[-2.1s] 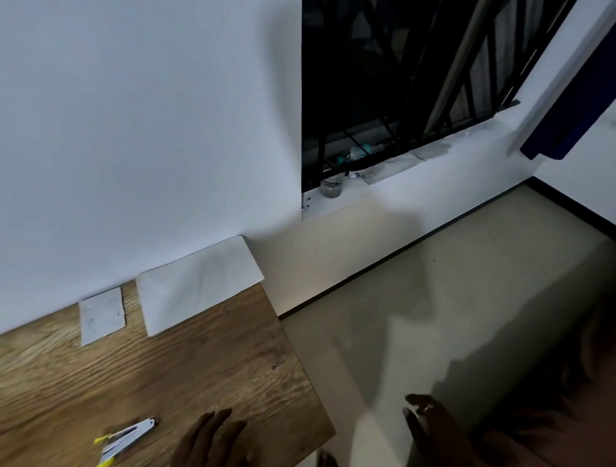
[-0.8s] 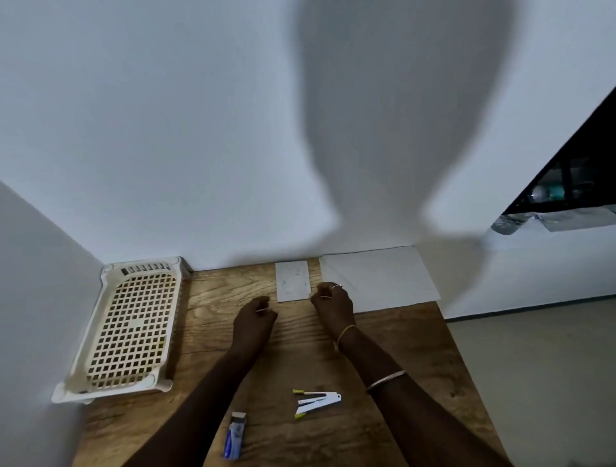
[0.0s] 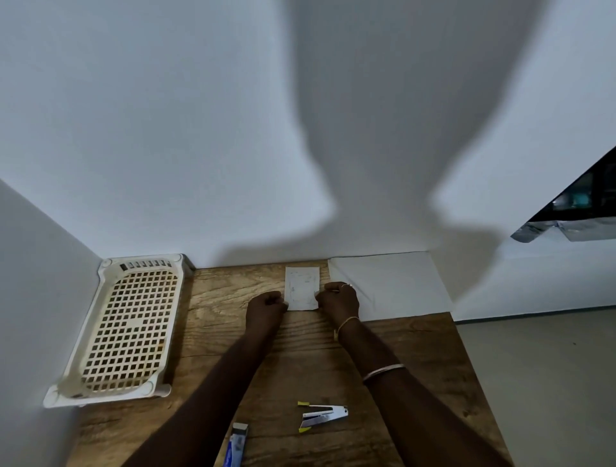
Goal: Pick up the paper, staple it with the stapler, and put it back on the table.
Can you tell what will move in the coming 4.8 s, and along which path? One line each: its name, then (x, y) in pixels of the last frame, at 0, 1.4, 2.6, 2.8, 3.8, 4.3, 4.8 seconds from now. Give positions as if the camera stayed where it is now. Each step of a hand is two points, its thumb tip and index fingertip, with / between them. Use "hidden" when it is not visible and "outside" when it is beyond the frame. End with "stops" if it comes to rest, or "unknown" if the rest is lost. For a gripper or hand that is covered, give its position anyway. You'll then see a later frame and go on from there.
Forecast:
small white paper with staple marks: (302, 288) (296, 313) (257, 220) (259, 238) (293, 219) stops
white stapler with yellow tips: (322, 415) (322, 415) (322, 415) (322, 415) (303, 300) (290, 291) (289, 292)
left hand: (285, 304)/(278, 294) (288, 335)/(282, 321) (226, 262)/(224, 237) (231, 275)/(230, 254) (270, 257)/(267, 238) (259, 260)/(248, 236) (260, 273)/(249, 249)
right hand: (315, 295)/(321, 289) (312, 321)/(315, 314) (314, 281)/(316, 273) (315, 410)/(318, 367) (300, 318)/(292, 298) (286, 313)/(273, 286) (280, 301)/(266, 299)

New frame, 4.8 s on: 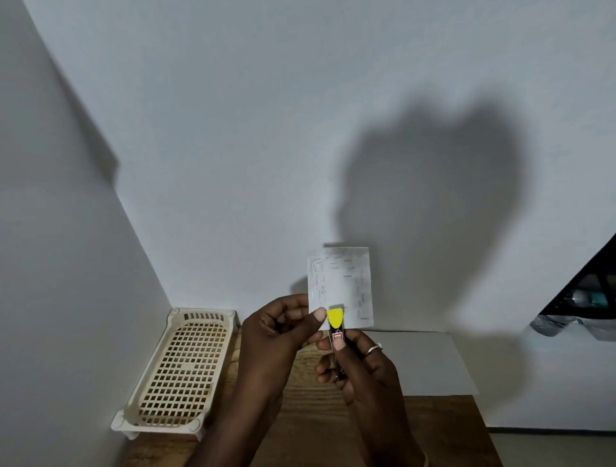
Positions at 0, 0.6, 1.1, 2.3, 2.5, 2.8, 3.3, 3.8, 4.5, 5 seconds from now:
small white paper with staple marks: (340, 287) (339, 290) (339, 296) (341, 309) (343, 312) (343, 315) (342, 319) (330, 327) (331, 342) (333, 342)
white stapler with yellow tips: (337, 332) (336, 333) (339, 341) (339, 349) (339, 352) (340, 354) (340, 361) (338, 396) outside outside
left hand: (321, 315)/(315, 299) (322, 320)/(320, 307) (339, 317)/(311, 351) (329, 324)/(334, 320) (329, 325)/(334, 325) (329, 326)/(329, 325) (329, 330)/(330, 336) (321, 337)/(317, 361) (320, 351)/(322, 349) (321, 351)/(324, 347)
right hand: (333, 335)/(322, 335) (334, 341)/(322, 336) (337, 344)/(327, 343) (338, 356)/(327, 347) (340, 361)/(327, 352) (341, 365)/(344, 353) (345, 375)/(349, 374) (347, 409)/(343, 388) outside outside/(352, 442)

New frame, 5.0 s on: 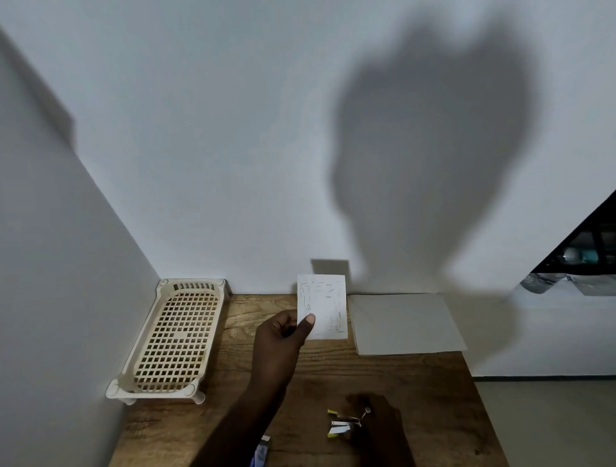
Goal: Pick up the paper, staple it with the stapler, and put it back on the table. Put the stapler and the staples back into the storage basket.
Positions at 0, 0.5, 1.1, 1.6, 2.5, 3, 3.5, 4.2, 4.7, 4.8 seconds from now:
small white paper with staple marks: (322, 306) (328, 302) (324, 354) (323, 360) (320, 314) stops
left hand: (311, 316)/(314, 312) (316, 311)/(315, 302) (312, 361)/(301, 349) (310, 366)/(300, 350) (310, 356)/(311, 325) (310, 352)/(312, 319) (266, 387)/(278, 361) outside/(254, 437) stops
right hand: (346, 432)/(345, 398) (344, 315)/(352, 309) (333, 362)/(343, 359) (330, 368)/(338, 364) (321, 342)/(319, 327) (321, 333)/(319, 319) (311, 372)/(305, 355) (270, 447)/(267, 440) (265, 435)/(265, 434) (265, 437)/(264, 438)

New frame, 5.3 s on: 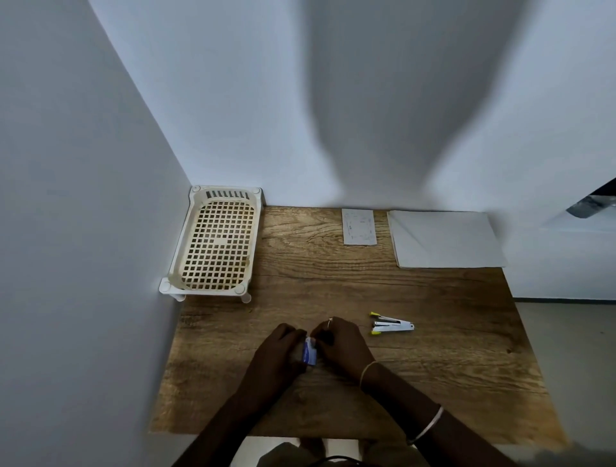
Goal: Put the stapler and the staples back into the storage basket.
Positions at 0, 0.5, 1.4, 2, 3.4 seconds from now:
white stapler with yellow tips: (392, 324) (392, 324) hidden hidden (218, 204)
small blue staple box: (310, 351) (310, 350) (388, 329) (317, 263) (220, 227)
left hand: (308, 360)/(306, 328) (318, 351)/(314, 340) (388, 331)/(390, 315) (310, 266)/(313, 252) (209, 228)/(212, 204)
right hand: (314, 337)/(313, 337) (318, 339)/(319, 337) (398, 331)/(390, 321) (322, 267)/(316, 255) (216, 227)/(222, 218)

